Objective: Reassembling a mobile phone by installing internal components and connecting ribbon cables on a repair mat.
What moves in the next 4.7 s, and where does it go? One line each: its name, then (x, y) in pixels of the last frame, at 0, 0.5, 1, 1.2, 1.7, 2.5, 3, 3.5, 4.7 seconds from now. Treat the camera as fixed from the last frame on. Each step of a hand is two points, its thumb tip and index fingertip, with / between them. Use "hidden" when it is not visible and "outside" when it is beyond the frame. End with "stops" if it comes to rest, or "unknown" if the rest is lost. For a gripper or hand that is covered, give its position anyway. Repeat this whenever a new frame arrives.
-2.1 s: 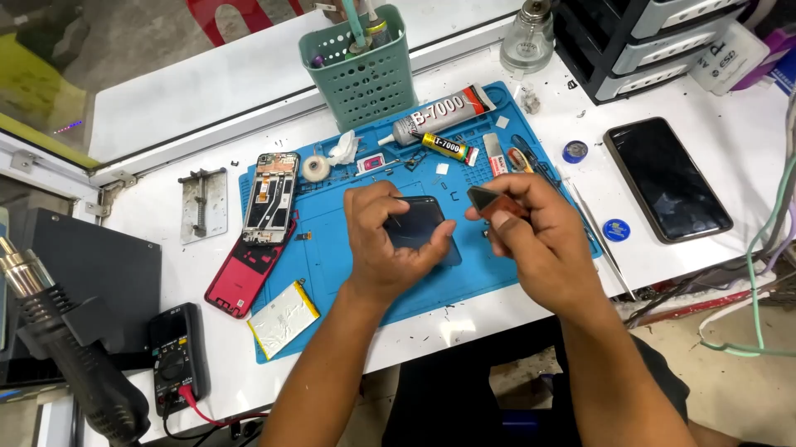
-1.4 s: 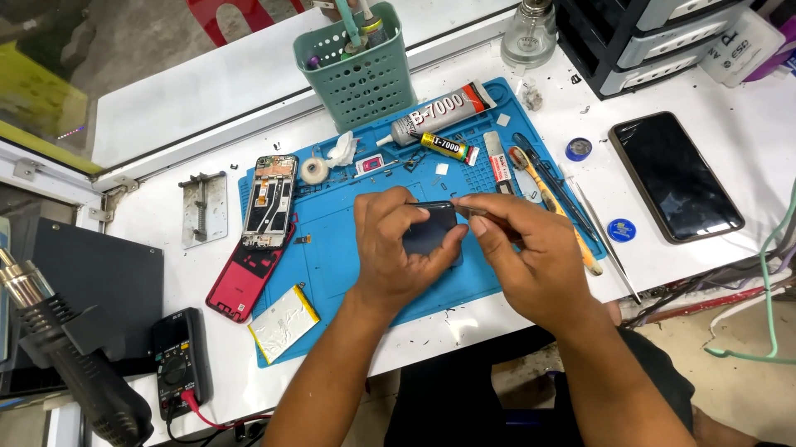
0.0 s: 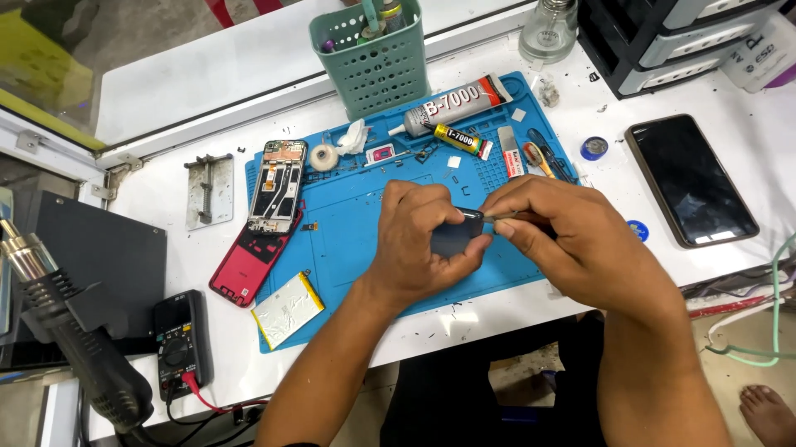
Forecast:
dark blue smartphone: (455, 233) (456, 235) (456, 234) (456, 233) (455, 235) (465, 230) (471, 232) (470, 238) (459, 238)
metal pry blade with orange grip: (500, 219) (495, 221) (487, 219) hidden hidden hidden hidden (510, 201) hidden
left hand: (487, 237)/(457, 217) (486, 236)/(458, 217) (485, 233)/(458, 215) (484, 232)/(459, 215) (486, 234)/(459, 216) (491, 236)/(469, 220) (490, 236)/(474, 214) (469, 198)/(480, 205) (470, 213)/(467, 222)
right hand: (504, 226)/(488, 217) (502, 224)/(496, 226) (500, 225)/(501, 230) (496, 223)/(508, 235) (502, 223)/(512, 231) (518, 224)/(509, 231) (515, 221)/(508, 225) (506, 208)/(501, 213) (521, 220)/(503, 225)

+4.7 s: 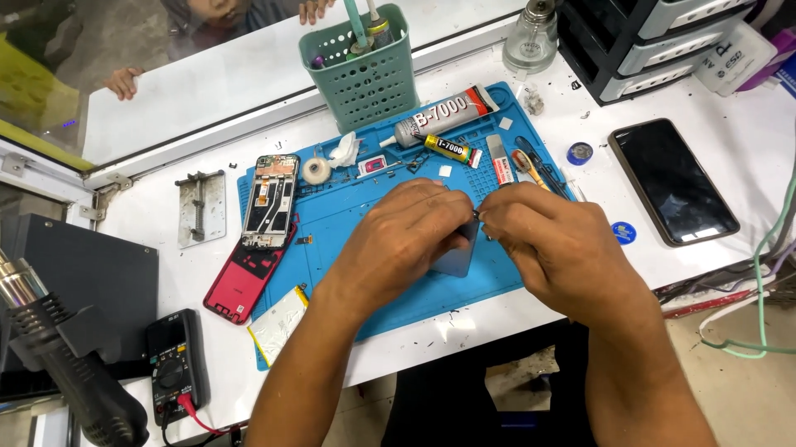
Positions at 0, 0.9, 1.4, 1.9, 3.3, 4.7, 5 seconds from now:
dark blue smartphone: (455, 247) (462, 250) (467, 250) (468, 249) (465, 245) (422, 226) (423, 230)
metal pry blade with orange grip: hidden hidden (500, 224) (507, 219) (512, 217) (487, 214) (467, 223)
left hand: (465, 221)/(462, 231) (466, 227)/(474, 222) (465, 242)/(474, 228) (462, 238)/(473, 228) (458, 240)/(469, 221) (423, 215)/(391, 190) (431, 224)/(405, 196)
right hand: (515, 227)/(497, 232) (494, 229)/(491, 228) (494, 231)/(488, 222) (497, 226)/(487, 214) (494, 221)/(488, 215) (462, 224)/(463, 188) (442, 233)/(436, 200)

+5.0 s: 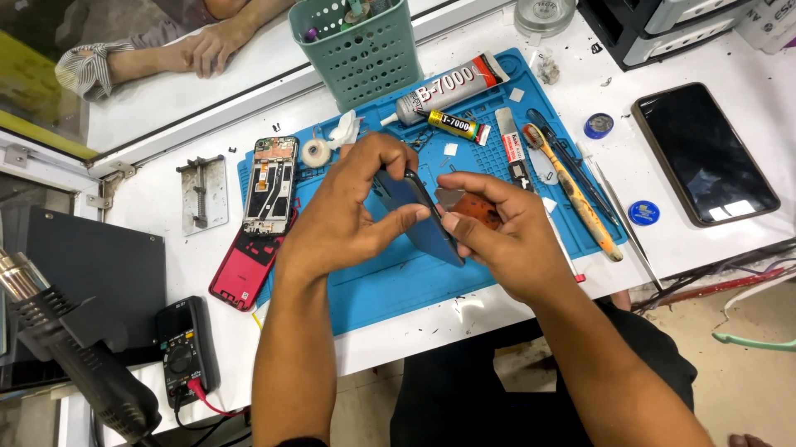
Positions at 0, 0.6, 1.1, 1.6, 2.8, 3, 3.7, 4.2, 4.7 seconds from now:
dark blue smartphone: (420, 217) (421, 216) (419, 215) (423, 220) (469, 236) stops
metal pry blade with orange grip: (470, 207) (469, 205) (467, 205) (488, 199) (573, 169) (522, 144) (509, 135) stops
left hand: (429, 210)/(400, 180) (429, 208)/(404, 180) (427, 209)/(402, 179) (437, 212)/(422, 190) (462, 242)/(467, 228) stops
right hand: (444, 219)/(437, 182) (445, 217)/(439, 181) (445, 218)/(438, 182) (476, 200)/(470, 167) (568, 170)/(562, 143) (538, 148)/(528, 135) (549, 177)/(548, 170) (531, 173)/(556, 174) (538, 165)/(559, 160)

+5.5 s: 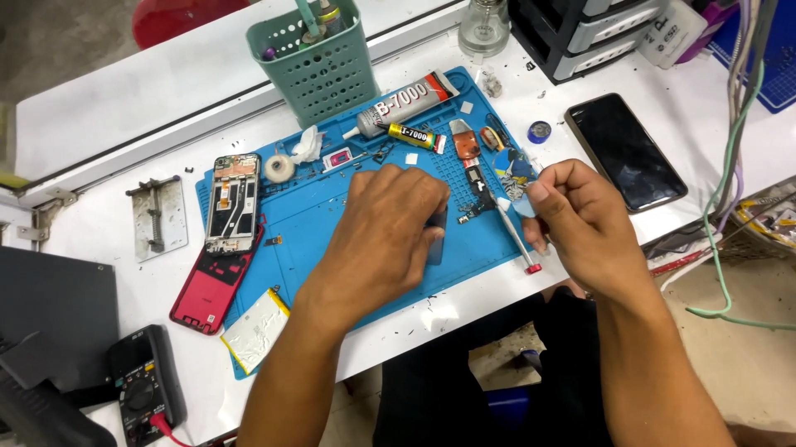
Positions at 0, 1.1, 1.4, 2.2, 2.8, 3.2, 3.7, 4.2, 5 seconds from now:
pale blue-tipped flat opening tool: (520, 186) (497, 213) (498, 214) (487, 221) (481, 216) (480, 213) (477, 211) (455, 199) hidden
right hand: (532, 181)/(536, 201) (494, 214)/(510, 190) (495, 212)/(514, 194) (499, 231)/(505, 234) (467, 214)/(476, 203) (465, 215)/(471, 199) (460, 207)/(460, 202) stops

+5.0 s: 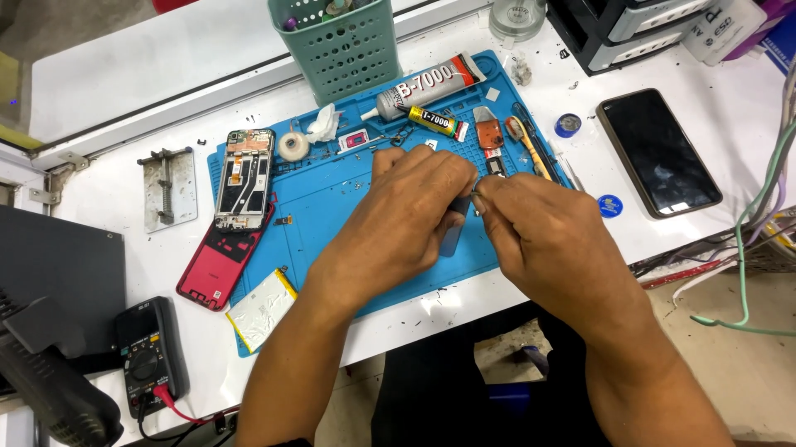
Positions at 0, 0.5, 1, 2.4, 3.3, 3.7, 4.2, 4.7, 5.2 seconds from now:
right hand: (486, 198)/(483, 201) (488, 200)/(490, 214) (487, 204)/(481, 209) (487, 215)/(481, 211) (495, 199)/(490, 208) (503, 202)/(488, 207) (500, 207)/(485, 212) (485, 203)/(483, 206) (485, 202)/(483, 207)

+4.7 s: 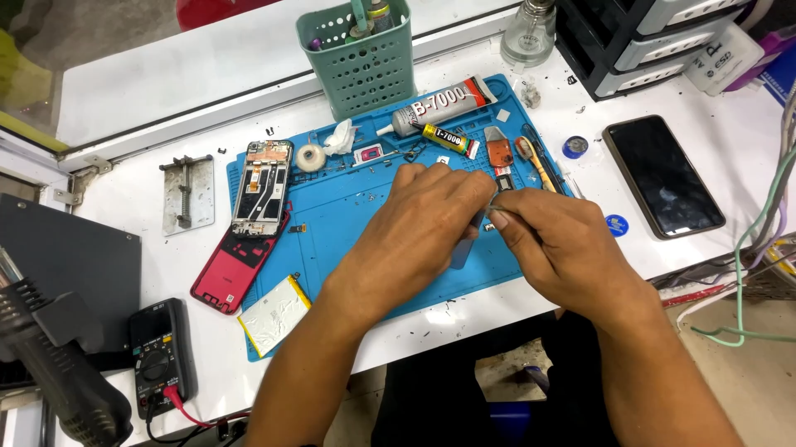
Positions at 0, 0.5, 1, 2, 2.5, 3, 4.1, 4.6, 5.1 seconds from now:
dark blue smartphone: (465, 241) (463, 240) (463, 241) (467, 239) (464, 237) (436, 246) (395, 216) (397, 216) (423, 215)
pale blue-tipped flat opening tool: (495, 209) hidden hidden hidden hidden (471, 246) (499, 247) (498, 247) (504, 244)
left hand: (461, 226)/(475, 219) (459, 223)/(477, 216) (458, 223)/(471, 221) (458, 231)/(474, 223) (477, 248)/(478, 224) (457, 196)/(431, 211) (364, 158)/(346, 167) (368, 154)/(349, 165) (412, 143)/(393, 157)
right hand: (499, 216)/(497, 219) (498, 215)/(496, 220) (496, 216)/(511, 238) (491, 233)/(506, 251) (489, 238)/(489, 245) (476, 248)/(462, 255) (491, 237)/(476, 243) (490, 237)/(474, 245) (497, 237)/(482, 243)

